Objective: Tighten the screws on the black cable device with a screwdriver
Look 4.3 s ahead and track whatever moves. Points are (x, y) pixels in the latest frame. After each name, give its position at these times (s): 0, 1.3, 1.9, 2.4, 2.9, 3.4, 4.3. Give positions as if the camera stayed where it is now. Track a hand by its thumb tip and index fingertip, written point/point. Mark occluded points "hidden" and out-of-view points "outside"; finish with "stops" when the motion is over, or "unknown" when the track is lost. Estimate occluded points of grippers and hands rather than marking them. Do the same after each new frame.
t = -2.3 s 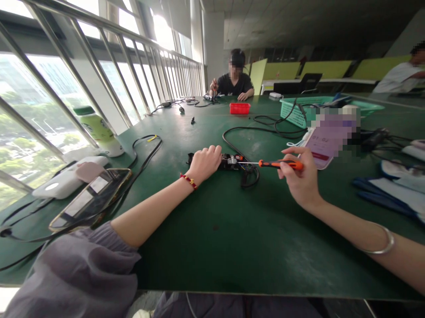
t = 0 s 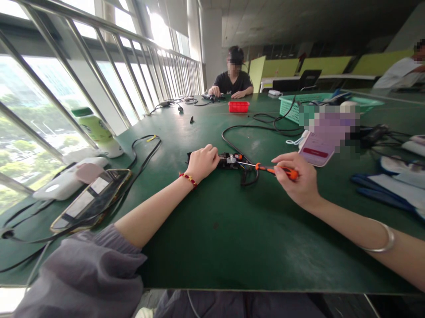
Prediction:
left hand: (217, 154)/(215, 158) (216, 155)/(215, 158) (217, 155)/(215, 157) (217, 155)/(215, 158) (217, 155)/(215, 158) (217, 154)/(215, 157) (200, 144)/(224, 153)
right hand: (274, 169)/(274, 164) (275, 170)/(281, 154) (272, 169)/(274, 160) (274, 170)/(280, 154) (273, 168)/(274, 163) (273, 169)/(279, 154) (272, 170)/(276, 157)

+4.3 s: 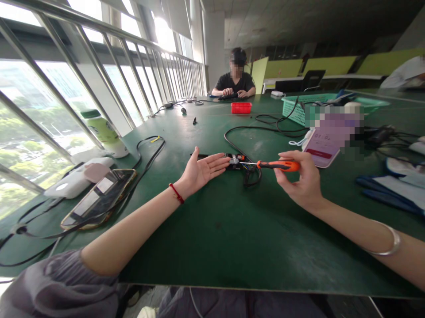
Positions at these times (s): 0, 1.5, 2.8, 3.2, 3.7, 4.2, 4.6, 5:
left hand: (204, 145)/(227, 154) (232, 164)/(231, 168) (229, 160)/(236, 169) (233, 168)/(233, 171) (231, 169)/(235, 170) (206, 146)/(228, 153) (200, 146)/(224, 151) (200, 146)/(225, 151)
right hand: (275, 170)/(279, 158) (272, 174)/(274, 162) (273, 173)/(277, 159) (272, 175)/(275, 160) (273, 174)/(280, 156) (271, 175)/(277, 158) (270, 175)/(275, 161) (269, 176)/(271, 166)

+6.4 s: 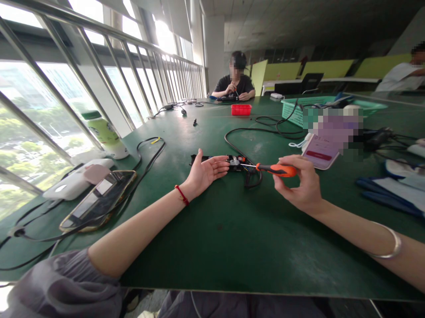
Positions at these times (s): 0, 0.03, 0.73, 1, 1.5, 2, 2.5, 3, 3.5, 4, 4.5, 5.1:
orange and black screwdriver: (268, 168) (268, 169) (267, 169) (269, 173) (267, 169) (265, 170) (256, 145) (257, 141) (260, 143) (258, 145) (255, 147) (253, 147)
left hand: (201, 148)/(227, 158) (201, 148)/(227, 158) (243, 191)/(244, 191) (242, 191)/(245, 191) (242, 191)/(244, 190) (239, 189)/(243, 182) stops
right hand: (273, 176)/(279, 161) (272, 177)/(277, 164) (273, 178)/(276, 163) (272, 178)/(274, 167) (275, 177)/(277, 162) (270, 177)/(266, 167) (259, 135)/(258, 136) (249, 122)/(268, 139) (255, 126)/(263, 142) (253, 133)/(263, 147) (246, 135)/(253, 144) (242, 139)/(249, 145)

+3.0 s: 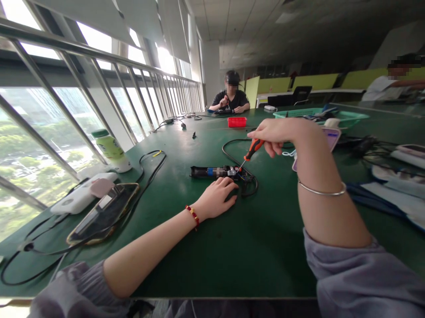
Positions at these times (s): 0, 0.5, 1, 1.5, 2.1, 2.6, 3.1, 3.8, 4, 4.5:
right hand: (243, 137)/(261, 151) (247, 141)/(256, 154) (246, 147)/(256, 158) (240, 149)/(247, 155) (237, 153)/(244, 157) (239, 146)/(245, 154) (241, 150)/(245, 154) (253, 157)/(245, 152) (242, 153)/(251, 161) (242, 148)/(252, 160)

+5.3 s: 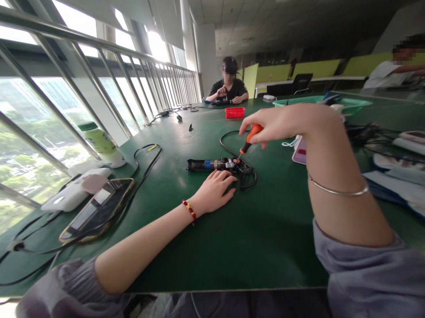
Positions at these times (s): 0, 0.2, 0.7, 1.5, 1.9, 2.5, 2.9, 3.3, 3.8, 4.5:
left hand: (236, 190)/(238, 182) (236, 190)/(238, 182) (236, 190)/(239, 183) (236, 190)/(239, 183) (235, 190)/(238, 183) (235, 190)/(238, 182) (235, 189)/(238, 182) (234, 189)/(234, 179) (235, 189)/(233, 177) (235, 189)/(232, 174)
right hand: (249, 143)/(241, 139) (244, 139)/(249, 145) (241, 143)/(245, 147) (242, 144)/(245, 147) (251, 137)/(244, 139) (251, 144)/(245, 139) (243, 137)/(247, 143) (245, 139)/(247, 144) (242, 140)/(243, 143) (253, 139)/(247, 138)

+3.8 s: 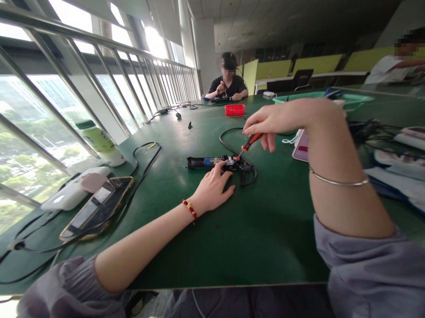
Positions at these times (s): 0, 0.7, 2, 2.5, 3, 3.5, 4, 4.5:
orange and black screwdriver: (248, 145) (253, 139) (257, 138) (257, 136) (256, 138) (258, 138) (259, 138) (255, 137)
left hand: (234, 187)/(233, 175) (234, 186)/(231, 172) (234, 186)/(230, 164) stops
right hand: (241, 137)/(243, 140) (253, 136)/(246, 135) (259, 132)/(255, 136) (258, 129)/(256, 135) (260, 131)/(257, 135) (263, 131)/(259, 134) (265, 131)/(260, 134) (259, 130)/(256, 134)

